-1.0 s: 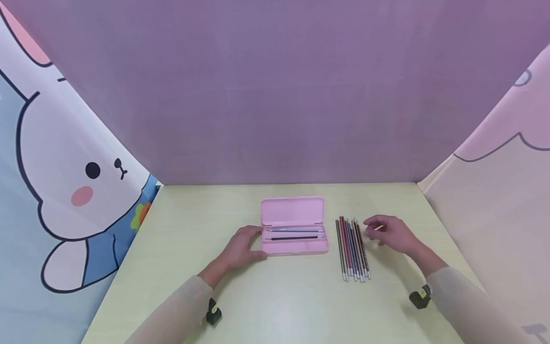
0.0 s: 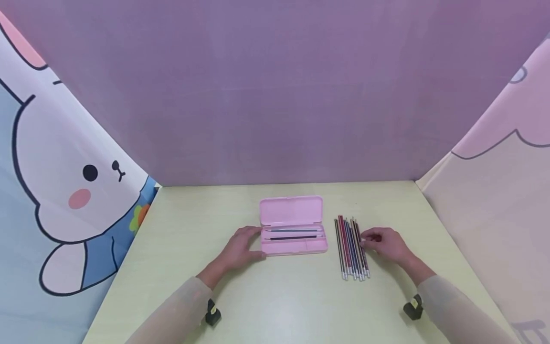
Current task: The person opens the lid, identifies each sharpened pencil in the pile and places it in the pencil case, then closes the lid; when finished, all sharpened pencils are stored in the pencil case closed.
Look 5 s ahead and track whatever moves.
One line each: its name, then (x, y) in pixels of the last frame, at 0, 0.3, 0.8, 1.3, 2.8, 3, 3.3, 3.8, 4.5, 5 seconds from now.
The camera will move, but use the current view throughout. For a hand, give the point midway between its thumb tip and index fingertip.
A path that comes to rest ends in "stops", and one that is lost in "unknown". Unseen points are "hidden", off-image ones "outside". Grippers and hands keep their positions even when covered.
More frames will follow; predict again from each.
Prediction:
reddish-brown pencil: (362, 247) (361, 248) (363, 247) (364, 248) (366, 240) (363, 236) (352, 227) (321, 222) (294, 229) (291, 233)
right hand: (360, 241) (360, 242) (360, 242) (360, 242) (363, 232) (360, 228) (348, 223) (319, 222) (292, 228) (287, 232)

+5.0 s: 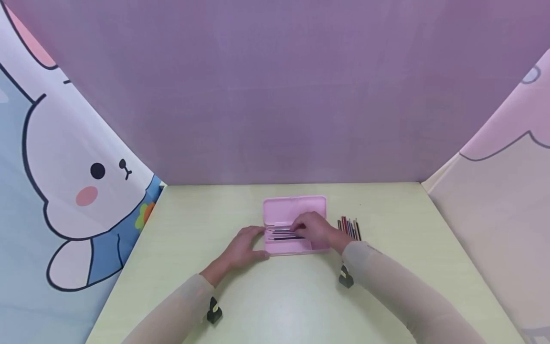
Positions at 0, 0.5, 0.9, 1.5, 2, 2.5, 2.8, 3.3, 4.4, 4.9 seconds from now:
black pencil: (363, 249) (363, 249) (363, 249) (363, 249) (363, 249) (363, 249) (363, 248) (365, 247) (367, 246) (367, 234)
right hand: (290, 233) (293, 234) (311, 225) (343, 227) (362, 234) (361, 239) (360, 240) (361, 241) (364, 242) (363, 229)

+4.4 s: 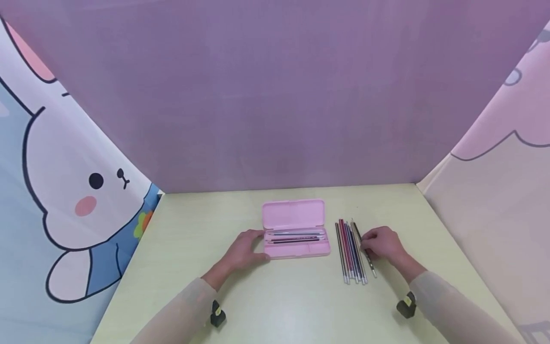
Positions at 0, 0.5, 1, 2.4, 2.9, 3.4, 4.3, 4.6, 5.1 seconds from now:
black pencil: (364, 248) (364, 236) (349, 225) (296, 232) stops
right hand: (361, 244) (360, 232) (347, 222) (297, 234) (294, 238) (294, 235) (310, 230) (326, 223) (352, 225)

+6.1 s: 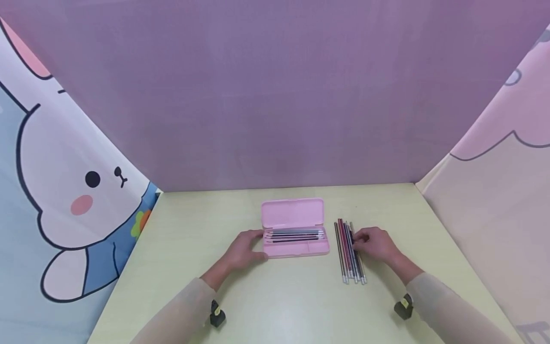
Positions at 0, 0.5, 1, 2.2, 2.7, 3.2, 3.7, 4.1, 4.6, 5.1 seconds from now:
dark navy pencil: hidden (355, 254) (355, 254) (356, 253) (357, 253) (353, 243) (345, 233) (324, 228) (299, 232) (292, 234)
right hand: (352, 244) (352, 245) (352, 247) (351, 245) (352, 244) (348, 230) (335, 225) (312, 226) (293, 231) (284, 234)

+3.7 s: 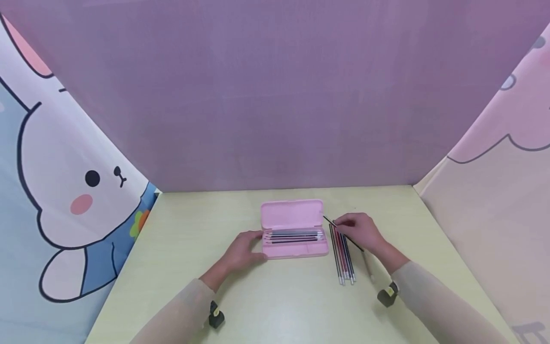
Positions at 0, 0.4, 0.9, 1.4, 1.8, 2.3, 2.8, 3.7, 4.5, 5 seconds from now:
dark navy pencil: (344, 234) (323, 229) (298, 233) (292, 235) (292, 237) (293, 237) (294, 237) (294, 237) (294, 237) hidden
right hand: (334, 226) (312, 227) (292, 232) (283, 235) (284, 239) (288, 239) (293, 237) (305, 230) (344, 234) (346, 243)

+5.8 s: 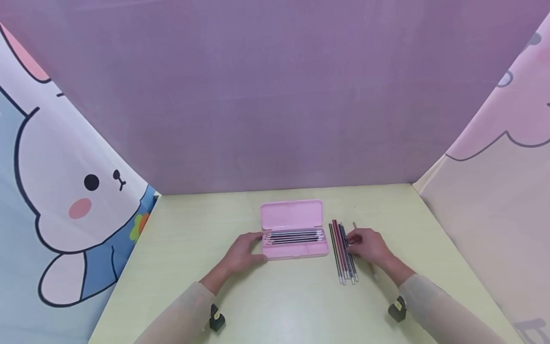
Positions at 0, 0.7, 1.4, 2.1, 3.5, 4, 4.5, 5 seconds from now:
silver striped pencil: (350, 251) (351, 251) (353, 249) (350, 242) (313, 230) (298, 232) (295, 236) (293, 236)
right hand: (346, 246) (346, 246) (351, 243) (346, 232) (307, 228) (292, 232) (288, 235) (287, 238)

